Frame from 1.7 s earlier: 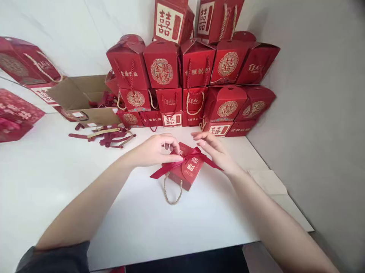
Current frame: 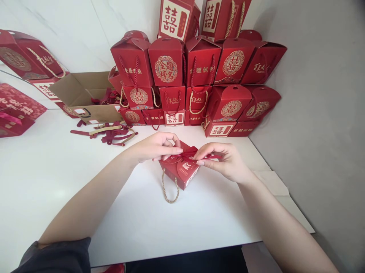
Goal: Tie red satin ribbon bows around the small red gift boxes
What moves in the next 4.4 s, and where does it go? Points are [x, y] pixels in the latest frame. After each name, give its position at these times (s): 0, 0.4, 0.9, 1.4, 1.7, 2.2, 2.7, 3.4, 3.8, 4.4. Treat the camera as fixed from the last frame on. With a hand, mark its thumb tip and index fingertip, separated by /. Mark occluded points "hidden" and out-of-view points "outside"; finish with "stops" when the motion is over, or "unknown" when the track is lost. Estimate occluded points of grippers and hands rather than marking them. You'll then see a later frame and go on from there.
red satin ribbon bow: [185, 155] [185, 158] [184, 158] [184, 161] [185, 162] [185, 163] [185, 163] [187, 158] stops
left hand: [184, 153]/[179, 152] [184, 159]/[182, 158] [181, 157]/[183, 157] [183, 160]/[184, 161] [190, 169]/[182, 161] [189, 173]/[182, 156] [187, 172]/[181, 156] [183, 152]/[185, 150] [184, 154]/[186, 156] [184, 157]/[183, 158]
right hand: [198, 164]/[198, 160] [199, 185]/[195, 184] [203, 159]/[198, 153] [192, 190]/[189, 198] [197, 193]/[192, 191] [195, 161]/[194, 166] [194, 160]/[205, 166] [200, 155]/[207, 162] [200, 151]/[201, 152] [201, 170]/[211, 183]

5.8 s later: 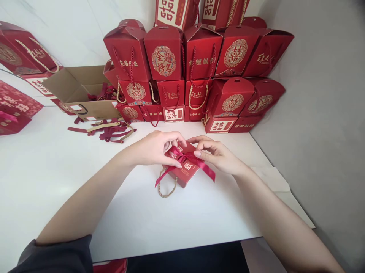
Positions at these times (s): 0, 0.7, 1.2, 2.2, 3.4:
red satin ribbon bow: [185, 155] [183, 153] [184, 151] [192, 155] [178, 159]
left hand: [182, 167]/[184, 149] [176, 147]/[179, 146] [175, 145]/[178, 145] [179, 155]/[175, 166] [184, 153]/[172, 158]
right hand: [195, 153]/[201, 159] [196, 151]/[202, 158] [199, 147]/[196, 150] [197, 147]/[207, 156] [183, 186]/[183, 177]

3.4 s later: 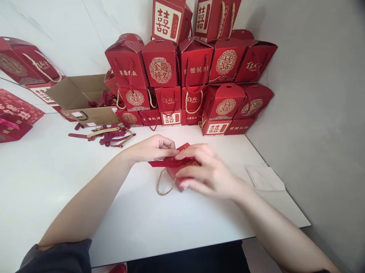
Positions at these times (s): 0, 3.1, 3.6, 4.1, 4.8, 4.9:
red satin ribbon bow: [176, 161] [181, 164] stops
left hand: [181, 155]/[170, 161] [188, 180]/[165, 164] [188, 179]/[165, 163] [189, 180]/[166, 169] stops

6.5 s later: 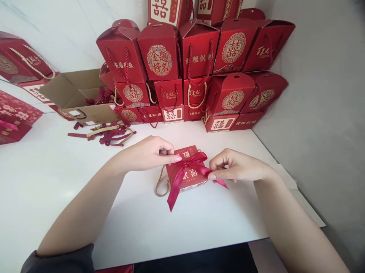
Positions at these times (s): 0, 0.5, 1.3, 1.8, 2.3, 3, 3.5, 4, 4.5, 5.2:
small red gift box with gold rope handles: [187, 168] [188, 169] [187, 170] [188, 169] [188, 170] [189, 170] [191, 170] [195, 174] [192, 174] [195, 175]
red satin ribbon bow: [186, 162] [186, 164] [185, 164] [186, 165] [186, 166] [190, 164] [191, 165] [195, 168] [193, 168] [196, 168]
left hand: [182, 158]/[163, 164] [182, 163]/[164, 164] [185, 179]/[165, 165] [185, 180]/[166, 166] [185, 181]/[163, 166] [187, 166]/[169, 165] [178, 172]/[177, 175] [176, 174]/[171, 184] [167, 230]/[177, 239] [200, 171]/[193, 168]
right hand: [209, 178]/[222, 182] [213, 177]/[227, 180] [209, 146]/[208, 153] [200, 160]/[203, 164] [199, 162]/[209, 168] [209, 141]/[207, 150] [203, 162]/[208, 168] [201, 160]/[213, 167] [201, 157]/[210, 165] [201, 155]/[215, 166]

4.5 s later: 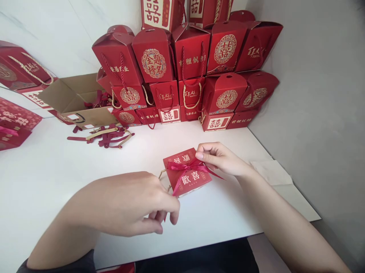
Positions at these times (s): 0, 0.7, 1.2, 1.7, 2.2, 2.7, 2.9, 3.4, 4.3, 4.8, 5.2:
small red gift box with gold rope handles: [187, 172] [191, 173] [192, 173] [165, 170] [113, 173] [10, 175] outside stops
red satin ribbon bow: [187, 167] [191, 166] [189, 166] [162, 163] [99, 165] outside outside hidden hidden hidden hidden
left hand: [163, 226]/[173, 235] [195, 169]/[189, 167] [200, 175]/[192, 158] [170, 184]/[171, 151] [108, 177]/[108, 148] unknown
right hand: [196, 155]/[205, 163] [196, 154]/[210, 164] [206, 137]/[203, 142] [202, 140]/[202, 143] [196, 147]/[197, 149] [193, 150]/[193, 150] [191, 152]/[190, 153] [193, 153]/[191, 154] [195, 149]/[194, 152] [194, 146]/[194, 150] [194, 146]/[194, 150]

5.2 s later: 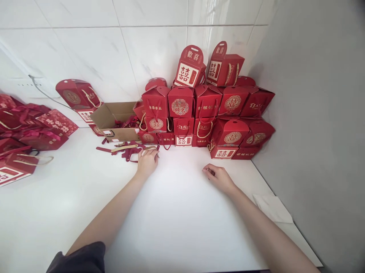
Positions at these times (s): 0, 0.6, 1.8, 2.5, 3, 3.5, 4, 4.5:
long red satin ribbon: hidden hidden hidden [111, 93] [170, 143] [186, 138] [216, 146] [208, 155]
short dark red ribbon strip: [157, 149] [150, 153] hidden hidden hidden hidden hidden hidden
left hand: [156, 157]/[160, 153] [145, 155]/[150, 152] unknown
right hand: [205, 170]/[205, 174] [206, 172]/[206, 177] [239, 112]/[237, 112] [242, 110]/[241, 111] [182, 136]/[179, 144] [204, 143]/[200, 159] unknown

